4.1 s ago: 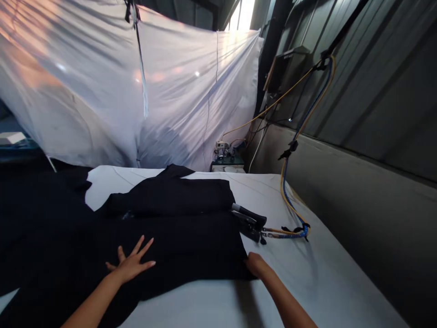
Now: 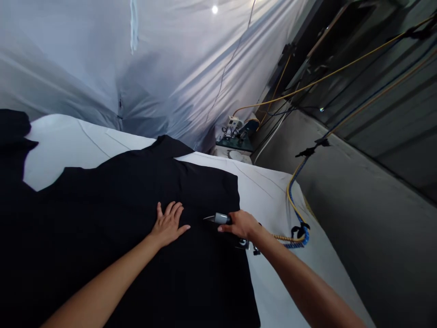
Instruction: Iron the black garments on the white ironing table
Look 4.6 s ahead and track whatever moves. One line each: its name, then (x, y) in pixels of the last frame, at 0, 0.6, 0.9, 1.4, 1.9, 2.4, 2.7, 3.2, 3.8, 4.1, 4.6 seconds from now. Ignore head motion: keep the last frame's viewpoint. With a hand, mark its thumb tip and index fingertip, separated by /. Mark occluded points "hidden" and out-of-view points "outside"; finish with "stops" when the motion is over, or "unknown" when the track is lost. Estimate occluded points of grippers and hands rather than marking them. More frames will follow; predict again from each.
steam iron with grey handle: (231, 228) (226, 225) (204, 215) (152, 213) (102, 204) (75, 197) (67, 189) (167, 218) (206, 233) (210, 242) (227, 213)
left hand: (189, 225)/(185, 208) (174, 223)/(171, 206) (169, 226)/(166, 204) (111, 217)/(120, 201) (65, 189)/(66, 185) (64, 189)/(64, 192) (50, 209)/(53, 206) (100, 214)/(109, 202) (142, 220)/(150, 209) (151, 225)/(156, 212) (176, 195)/(177, 179)
right hand: (220, 227)/(231, 223) (215, 226)/(226, 221) (194, 213)/(208, 210) (151, 213)/(170, 206) (111, 208)/(137, 201) (83, 202)/(116, 195) (71, 196)/(106, 189) (163, 220)/(181, 210) (196, 237)/(207, 222) (202, 248)/(212, 233) (218, 202)/(227, 201)

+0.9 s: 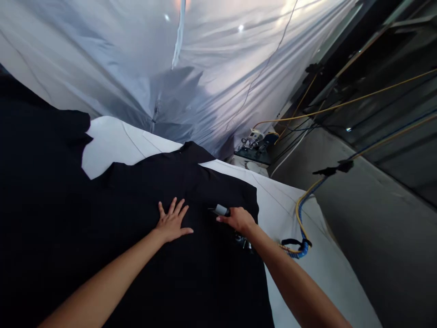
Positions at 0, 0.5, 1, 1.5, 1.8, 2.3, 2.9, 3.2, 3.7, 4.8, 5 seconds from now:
steam iron with grey handle: (231, 223) (188, 214) (149, 200) (130, 191) (125, 184) (201, 221) (236, 242) (238, 251) (252, 225) (249, 199) (251, 199)
left hand: (191, 229)/(188, 207) (144, 212)/(151, 199) (112, 182)/(112, 178) (111, 182)/(110, 184) (101, 198)/(102, 195) (137, 208)/(144, 198) (170, 219)/(176, 210) (175, 225)/(180, 214) (199, 200)/(201, 185) (198, 187)/(199, 177) (196, 187)/(196, 176)
right hand: (218, 220)/(228, 219) (181, 214)/(195, 210) (149, 204)/(168, 201) (129, 196)/(151, 193) (121, 190)/(143, 187) (192, 222)/(204, 215) (221, 243)/(229, 231) (225, 256)/(232, 243) (240, 212)/(247, 213) (240, 189)/(247, 193) (243, 188)/(250, 192)

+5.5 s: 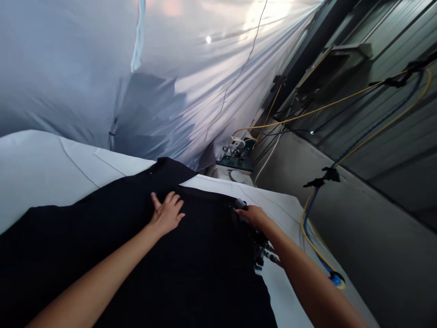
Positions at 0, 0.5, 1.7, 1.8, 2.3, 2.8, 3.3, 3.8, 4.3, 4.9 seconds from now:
black long-sleeved jacket: (147, 273) (147, 273) (147, 273) (147, 273) (146, 265) (150, 268) (146, 277) stops
steam iron with grey handle: (249, 225) (242, 220) (202, 220) (197, 217) (103, 204) (97, 232) (91, 249) (9, 285) outside outside
left hand: (185, 214)/(186, 201) (195, 220)/(192, 194) (155, 218)/(154, 196) (123, 202)/(128, 191) (29, 204)/(34, 215) (32, 215)/(29, 219) outside outside outside outside
right hand: (236, 210)/(244, 214) (231, 207)/(238, 212) (188, 207)/(200, 209) (180, 206)/(193, 206) (68, 202)/(103, 193) (56, 236)/(96, 219) (45, 261)/(91, 237) outside/(12, 276) outside/(118, 315) outside

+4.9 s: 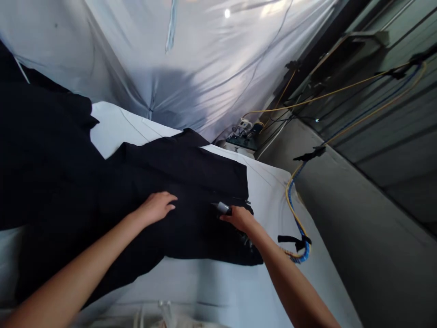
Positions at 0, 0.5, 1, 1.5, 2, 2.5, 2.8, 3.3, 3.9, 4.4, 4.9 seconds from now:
steam iron with grey handle: (232, 221) (267, 270) (264, 267) (227, 245) (231, 226) (250, 211) (217, 226) (173, 199) (111, 172) (176, 222) (245, 230)
left hand: (173, 205)/(177, 198) (197, 246)/(194, 211) (198, 247)/(189, 212) (190, 250)/(174, 217) (188, 251)/(173, 217) (149, 243)/(157, 221) (81, 245)/(87, 223) (94, 213)/(93, 212) (55, 227)/(55, 232) (90, 222)/(89, 228) (128, 242)/(141, 221)
right hand: (221, 219)/(229, 215) (254, 258)/(260, 257) (252, 261)/(257, 256) (216, 248)/(221, 237) (219, 226)/(224, 218) (242, 206)/(245, 205) (205, 222)/(209, 218) (155, 191)/(168, 188) (89, 174)/(111, 165) (156, 221)/(171, 214) (236, 215)/(242, 214)

